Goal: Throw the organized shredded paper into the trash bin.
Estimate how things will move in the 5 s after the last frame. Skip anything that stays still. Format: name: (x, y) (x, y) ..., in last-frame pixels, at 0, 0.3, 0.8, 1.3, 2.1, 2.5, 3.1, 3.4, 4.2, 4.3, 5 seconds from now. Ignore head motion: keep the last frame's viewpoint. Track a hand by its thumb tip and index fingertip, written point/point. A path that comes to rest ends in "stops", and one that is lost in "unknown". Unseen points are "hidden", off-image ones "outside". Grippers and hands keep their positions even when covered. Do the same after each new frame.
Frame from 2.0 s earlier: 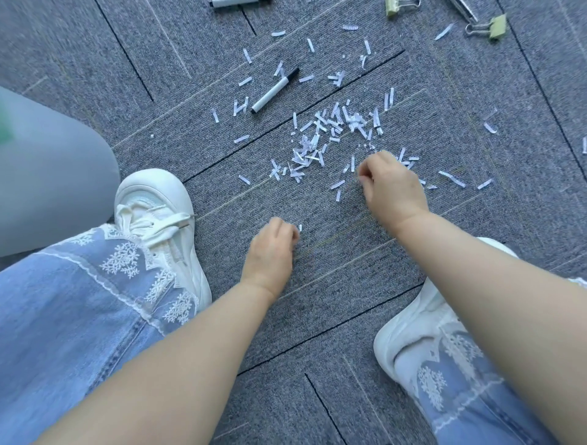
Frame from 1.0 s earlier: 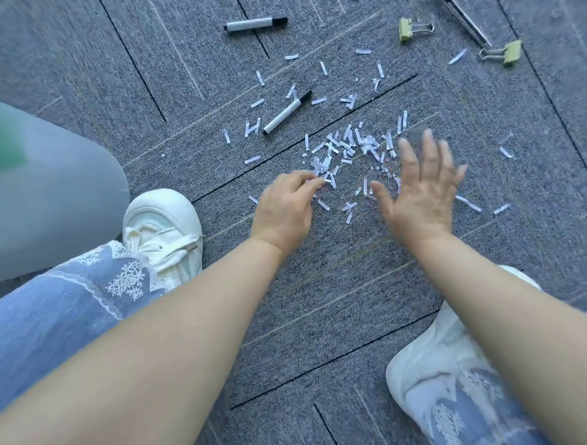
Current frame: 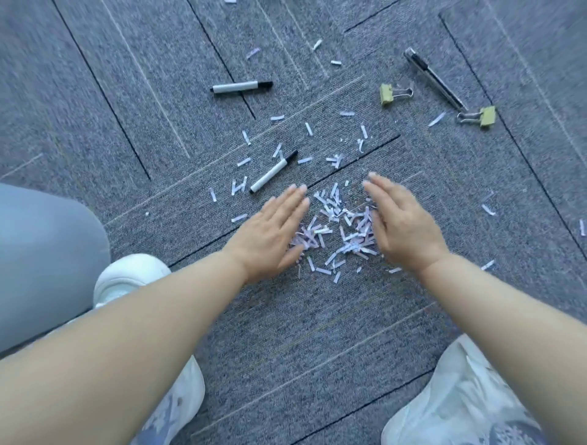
shredded white paper: (338, 229) (334, 240) (331, 243) (325, 247) (330, 251) (319, 255) (335, 243) (340, 239) (323, 217) (323, 220) (161, 120)
white marker with black cap: (273, 172) (273, 172) (273, 172) (256, 161) (271, 94) stops
left hand: (309, 240)/(306, 192) (327, 184)/(320, 139) (310, 193)/(305, 145) (265, 206)/(260, 178) (261, 140)/(243, 103) (292, 233)/(292, 180) (316, 273)/(302, 200) (328, 243)/(318, 182) (321, 212)/(310, 210) (317, 213)/(303, 215) outside
right hand: (368, 210)/(363, 182) (351, 154)/(345, 118) (341, 168)/(341, 130) (347, 220)/(341, 201) (333, 181)/(332, 156) (324, 226)/(326, 193) (348, 270)/(370, 203) (336, 257)/(347, 182) (331, 212)/(340, 211) (332, 213)/(341, 214) unknown

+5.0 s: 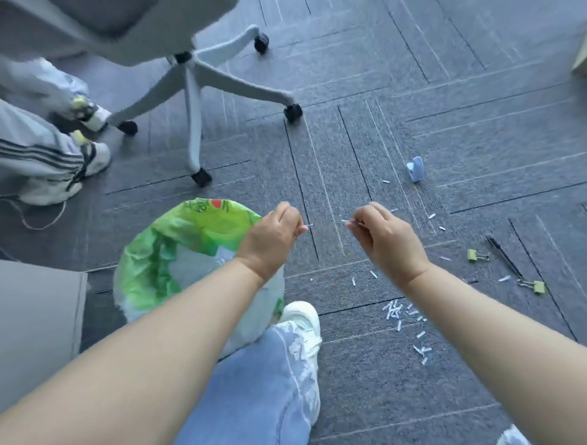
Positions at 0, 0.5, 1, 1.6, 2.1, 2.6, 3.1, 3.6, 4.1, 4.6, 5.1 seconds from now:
shredded white paper: (323, 225) (252, 266) (405, 315) (405, 315) (405, 315) (395, 321) (390, 325) (399, 332) (394, 334) (398, 293) (244, 241)
left hand: (306, 224)/(297, 224) (194, 287)/(191, 257) (210, 274)/(209, 246) (425, 279)/(413, 269) (405, 335)/(404, 299) (402, 320)/(401, 311) (402, 328)/(406, 301) (406, 331)/(404, 310) (407, 321)/(404, 323) (389, 287)/(396, 287) (210, 242)/(210, 246)
right hand: (349, 218)/(357, 221) (206, 275)/(214, 255) (234, 279)/(237, 255) (455, 269)/(468, 283) (430, 351)/(443, 302) (419, 342)/(412, 321) (412, 329)/(408, 305) (421, 353)/(424, 319) (420, 353)/(418, 344) (438, 293)/(435, 291) (259, 236)/(258, 241)

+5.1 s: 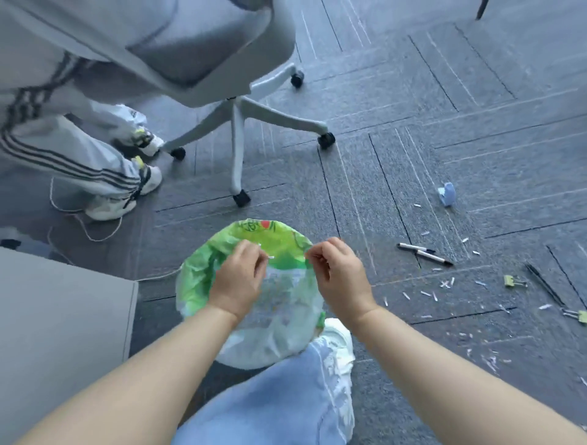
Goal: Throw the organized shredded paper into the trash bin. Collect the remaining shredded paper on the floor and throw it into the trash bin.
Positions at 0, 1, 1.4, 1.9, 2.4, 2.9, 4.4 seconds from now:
shredded white paper: (286, 259) (432, 295) stops
left hand: (266, 258)/(265, 262) (283, 263)/(286, 247) (390, 244)/(393, 228) (374, 253)/(367, 236) (368, 266)/(349, 249) (379, 280)/(357, 262) (360, 297)/(334, 286)
right hand: (311, 254)/(308, 259) (337, 274)/(326, 254) (468, 282)/(457, 265) (476, 295)/(467, 278) (433, 287)/(434, 268) (444, 300)/(442, 282) (435, 317)/(431, 298)

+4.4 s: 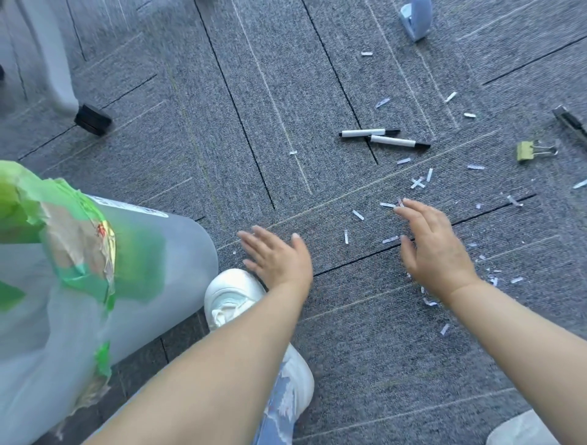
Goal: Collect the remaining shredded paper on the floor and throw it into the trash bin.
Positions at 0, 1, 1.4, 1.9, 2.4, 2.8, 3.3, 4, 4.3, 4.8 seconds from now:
shredded white paper: (390, 209) (390, 209) (390, 209) (390, 209) (338, 221) (349, 216) (345, 212) (124, 226) (413, 192) (413, 192)
left hand: (292, 233)/(251, 225) (246, 252)/(232, 234) (228, 255)/(217, 245) (233, 250)/(237, 252) (339, 224)/(343, 209) (358, 208)/(356, 207) (358, 209)/(356, 212) outside outside (240, 219)/(239, 164)
right hand: (403, 238)/(397, 210) (354, 245)/(345, 217) (329, 252)/(318, 225) (333, 249)/(323, 223) (405, 250)/(399, 223) (432, 251)/(427, 224) (414, 237)/(408, 209) (88, 281)/(115, 256) outside/(17, 280) (387, 251)/(377, 233)

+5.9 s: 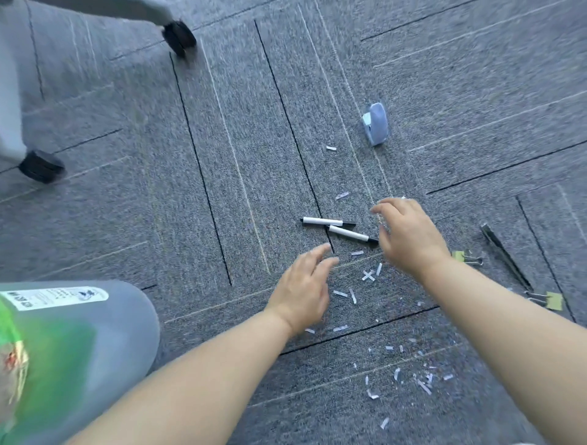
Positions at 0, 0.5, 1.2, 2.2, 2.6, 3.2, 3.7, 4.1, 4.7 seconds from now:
shredded white paper: (365, 280) (365, 280) (365, 280) (358, 181) (340, 198) (344, 198) (348, 190) (348, 194) (358, 150)
left hand: (327, 279)/(336, 250) (323, 172)/(337, 137) (343, 165)/(349, 130) (358, 161)/(361, 169) (348, 203)/(339, 183) (356, 201)/(353, 187) (358, 196)/(360, 179) (349, 188)/(352, 187) (359, 148)/(361, 136)
right hand: (382, 227)/(376, 209) (384, 208)/(378, 174) (404, 246)/(396, 218) (414, 242)/(407, 216) (399, 247)/(399, 219) (402, 237)/(391, 233) (408, 237)/(403, 225) (417, 213)/(413, 201) (415, 216)/(417, 217)

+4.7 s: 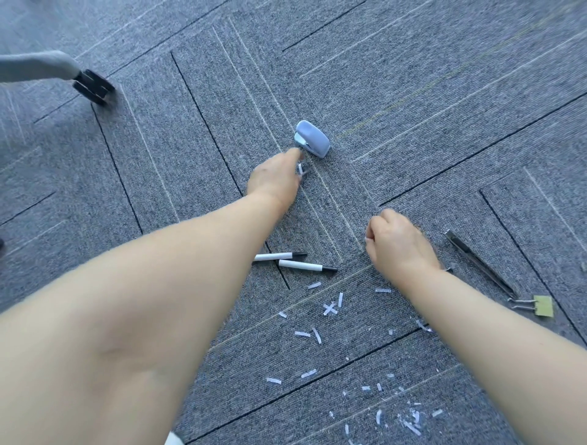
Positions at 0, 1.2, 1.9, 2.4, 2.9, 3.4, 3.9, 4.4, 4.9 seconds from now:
shredded white paper: (300, 169) (247, 268) (326, 325) (354, 349) (369, 360) (390, 399) (396, 413) (406, 413) (390, 398)
left hand: (297, 169)/(299, 155) (244, 263)/(241, 259) (318, 329)/(316, 284) (343, 369)/(352, 323) (340, 376)/(350, 342) (370, 414)/(373, 363) (382, 389)/(361, 337) (387, 402)/(381, 353) outside/(495, 392)
right hand: (370, 233)/(373, 233) (373, 340)/(364, 330) (374, 335)/(358, 300) (365, 364)/(359, 323) (407, 383)/(391, 349) (418, 410)/(401, 365) (478, 392)/(526, 370) outside outside

